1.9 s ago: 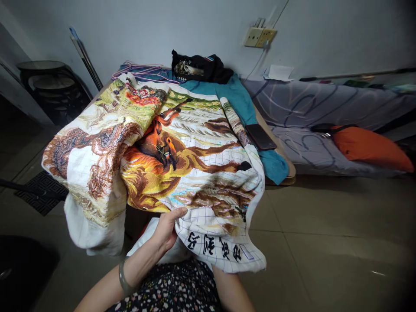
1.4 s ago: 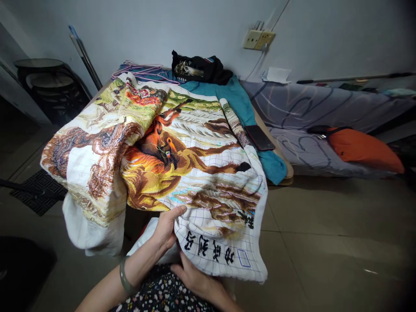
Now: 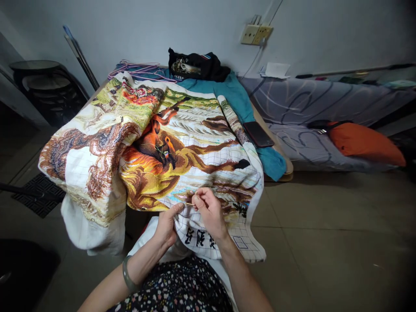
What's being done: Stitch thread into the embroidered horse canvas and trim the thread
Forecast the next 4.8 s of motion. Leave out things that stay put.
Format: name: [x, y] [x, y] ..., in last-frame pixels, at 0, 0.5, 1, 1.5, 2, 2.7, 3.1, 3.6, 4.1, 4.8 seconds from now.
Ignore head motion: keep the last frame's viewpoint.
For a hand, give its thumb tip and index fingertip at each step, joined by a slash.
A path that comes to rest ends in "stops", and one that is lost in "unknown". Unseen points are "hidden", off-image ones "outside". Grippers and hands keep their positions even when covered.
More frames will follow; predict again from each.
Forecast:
right hand: [197, 196]/[197, 196] [190, 208]/[185, 208] [189, 206]/[184, 208] [186, 206]/[183, 209] [185, 209]/[183, 211] [184, 208]/[183, 211] [186, 203]/[182, 199] [195, 195]/[193, 197] [197, 202]/[192, 199] [190, 207]/[183, 206]

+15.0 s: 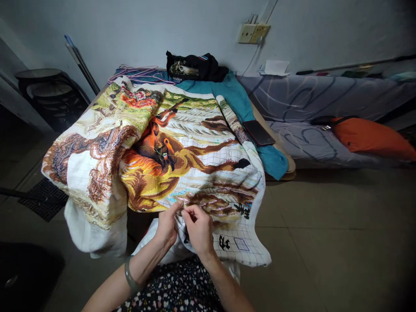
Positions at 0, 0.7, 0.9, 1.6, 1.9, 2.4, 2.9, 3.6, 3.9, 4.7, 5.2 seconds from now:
sewing needle with thread: [183, 207] [183, 206] [183, 203] [189, 204] [192, 205] [187, 207] [185, 205] [184, 207] [184, 207] [189, 200] [188, 206]
right hand: [185, 211]/[183, 214] [185, 209]/[183, 212] [185, 206]/[186, 203] [195, 194]/[192, 197] [198, 197]/[196, 194] [190, 208]/[185, 209] [188, 208]/[184, 211] [185, 210]/[183, 213] [185, 209]/[184, 212] [194, 193]/[190, 194] [192, 208]/[187, 208]

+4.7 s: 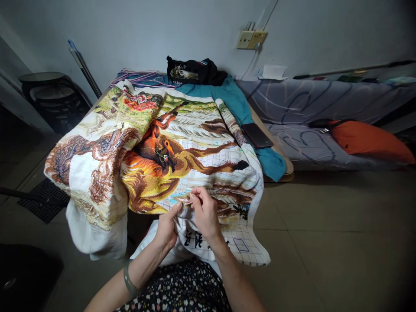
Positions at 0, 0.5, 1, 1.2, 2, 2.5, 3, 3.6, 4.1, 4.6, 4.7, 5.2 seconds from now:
sewing needle with thread: [188, 201] [188, 206] [187, 207] [186, 207] [183, 208] [184, 207] [183, 207] [184, 208] [183, 202] [190, 202] [192, 203] [188, 209]
right hand: [194, 194]/[190, 195] [192, 208]/[187, 209] [190, 210]/[183, 212] [189, 210]/[184, 214] [186, 210]/[182, 213] [187, 210]/[182, 213] [186, 211]/[182, 212] [187, 211]/[183, 214] [188, 203]/[185, 202] [195, 191]/[195, 193] [196, 192]/[194, 192] [193, 210]/[186, 211]

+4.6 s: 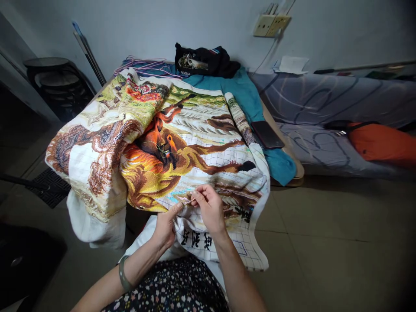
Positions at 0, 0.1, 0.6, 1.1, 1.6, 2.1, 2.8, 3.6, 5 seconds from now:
embroidered horse canvas: [168, 159] [167, 159] [167, 160] [167, 160] [168, 161] [170, 165] [155, 153] stops
sewing needle with thread: [189, 200] [191, 201] [187, 207] [185, 205] hidden hidden hidden [179, 188] [170, 193]
left hand: [182, 202]/[181, 194] [183, 202]/[180, 193] [183, 204]/[179, 192] [183, 205]/[181, 197] [166, 242]/[170, 225] [177, 199]/[180, 189] [166, 188]/[172, 177] [172, 183]/[174, 173] [171, 185]/[174, 184]
right hand: [196, 190]/[195, 192] [196, 191]/[195, 190] [192, 209]/[184, 209] [190, 205]/[184, 206] [187, 243]/[184, 245] [196, 177]/[207, 152] [192, 194]/[186, 191] [184, 186]/[180, 185] [173, 190]/[173, 193]

